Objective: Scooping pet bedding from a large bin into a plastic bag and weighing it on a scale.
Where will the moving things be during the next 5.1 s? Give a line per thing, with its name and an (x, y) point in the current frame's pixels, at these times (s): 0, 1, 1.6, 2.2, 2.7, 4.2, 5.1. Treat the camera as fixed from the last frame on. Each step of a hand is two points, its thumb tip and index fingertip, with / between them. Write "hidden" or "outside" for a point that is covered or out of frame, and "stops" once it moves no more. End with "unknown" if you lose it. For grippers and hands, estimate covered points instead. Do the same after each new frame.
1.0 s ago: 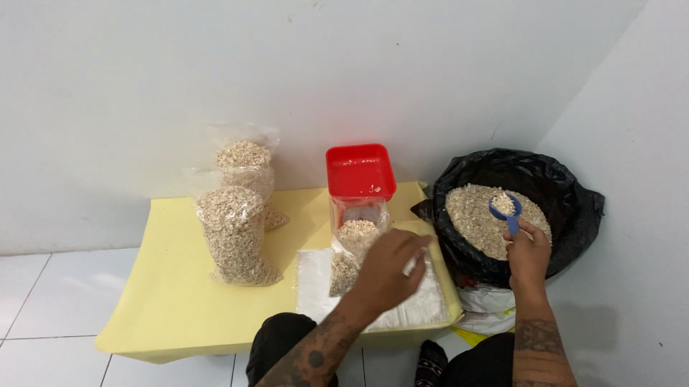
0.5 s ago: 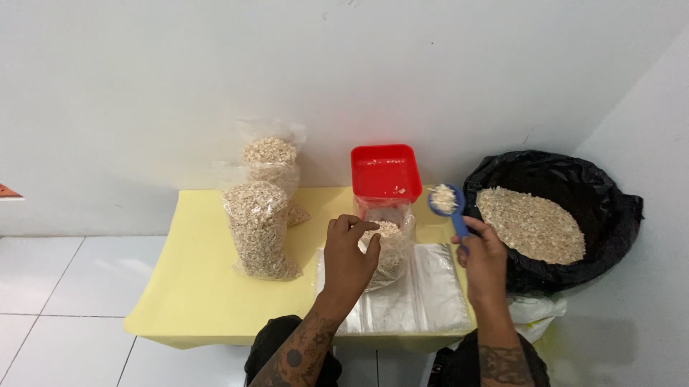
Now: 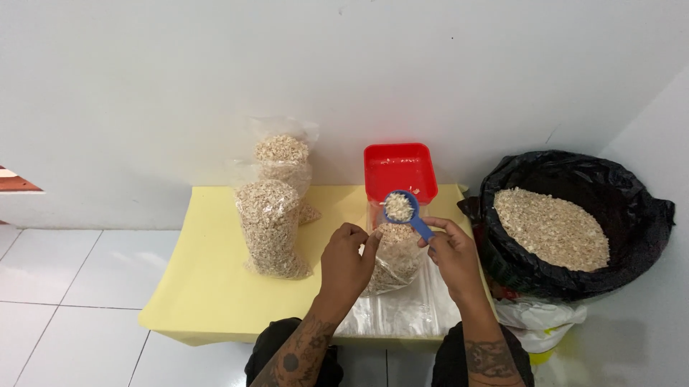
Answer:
blue plastic scoop: (405, 211) (401, 226) (422, 212) (434, 210) (482, 206) (531, 241) (544, 212)
left hand: (378, 235)/(370, 249) (386, 248)/(389, 236) (398, 257)/(387, 239) (396, 245)/(386, 241) (425, 252)/(424, 244) (480, 302)/(488, 277) (478, 320)/(476, 303)
right hand: (432, 241)/(423, 220) (435, 245)/(419, 234) (449, 240)/(445, 224) (458, 239)/(456, 224) (493, 239)/(495, 223) (539, 262)/(535, 259) (546, 232)/(550, 224)

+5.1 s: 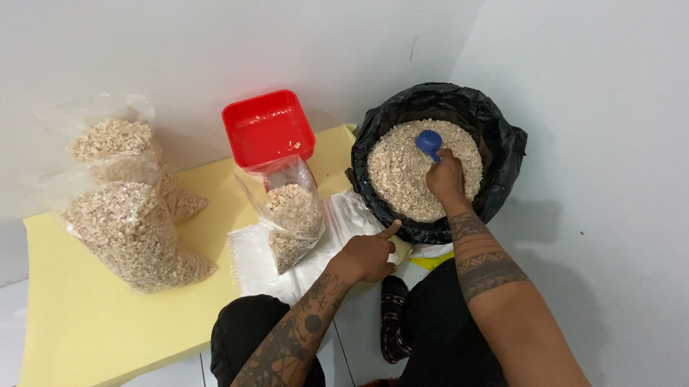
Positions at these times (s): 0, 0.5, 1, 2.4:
blue plastic scoop: (430, 144) (416, 162) (428, 170) (431, 151)
left hand: (395, 269)/(392, 251) (395, 266)/(393, 249) (396, 264)/(394, 247) (398, 258)/(399, 237)
right hand: (435, 162)/(437, 153) (432, 176)/(424, 172) (444, 176)/(437, 167) (452, 169)/(447, 159)

